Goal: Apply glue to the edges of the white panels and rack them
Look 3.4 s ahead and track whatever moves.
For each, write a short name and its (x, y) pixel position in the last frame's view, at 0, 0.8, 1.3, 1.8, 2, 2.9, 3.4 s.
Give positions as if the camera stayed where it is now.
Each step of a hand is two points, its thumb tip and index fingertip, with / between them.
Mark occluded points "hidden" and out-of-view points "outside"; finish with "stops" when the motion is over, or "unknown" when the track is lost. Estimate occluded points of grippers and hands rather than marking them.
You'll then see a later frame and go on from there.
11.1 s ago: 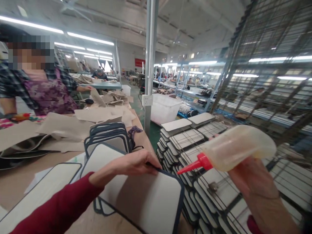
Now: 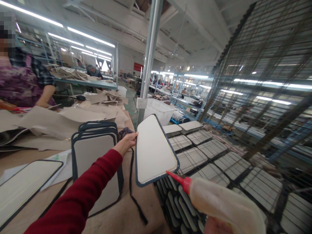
white panel with dark trim: (154, 148) (159, 139) (170, 152) (165, 153) (157, 159) (131, 174) (129, 175)
glue bottle with red nozzle: (222, 203) (217, 186) (188, 171) (181, 173) (179, 178) (230, 162) (229, 167)
left hand: (139, 128)/(141, 129) (140, 130)/(141, 125) (148, 151)/(149, 146) (160, 147)/(161, 133) (164, 144)/(164, 139) (145, 153)/(155, 153) (143, 154)/(151, 153)
right hand: (212, 199)/(215, 186) (225, 188)/(216, 178) (196, 172)/(191, 166) (192, 174)/(185, 167) (188, 178)/(181, 169) (237, 166)/(236, 159) (236, 170)/(233, 156)

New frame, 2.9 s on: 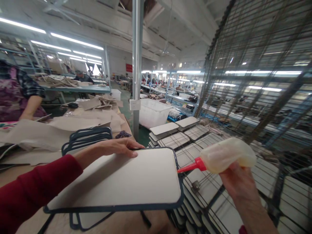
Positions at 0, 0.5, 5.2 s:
white panel with dark trim: (126, 179) (123, 182) (144, 169)
glue bottle with red nozzle: (224, 155) (223, 160) (208, 186)
left hand: (139, 157)/(149, 155) (136, 158)/(145, 155) (145, 144)/(145, 141)
right hand: (230, 159)/(230, 152) (229, 163)/(227, 149) (201, 192)/(209, 192)

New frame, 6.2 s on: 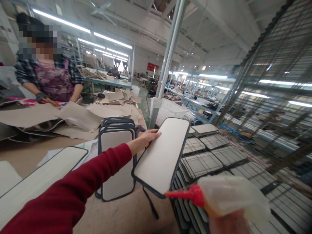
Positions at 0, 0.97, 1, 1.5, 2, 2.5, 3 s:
white panel with dark trim: (164, 153) (167, 167) (168, 167) (165, 165) (161, 165) (160, 169) (163, 168)
glue bottle with red nozzle: hidden (214, 177) (219, 172) (224, 164) (225, 168) (204, 171) (218, 185)
left hand: (163, 134)/(159, 131) (171, 149)/(166, 137) (171, 149)/(167, 137) (168, 148)/(166, 137) (165, 147)/(164, 136) (167, 151)/(164, 139) (167, 152)/(162, 140)

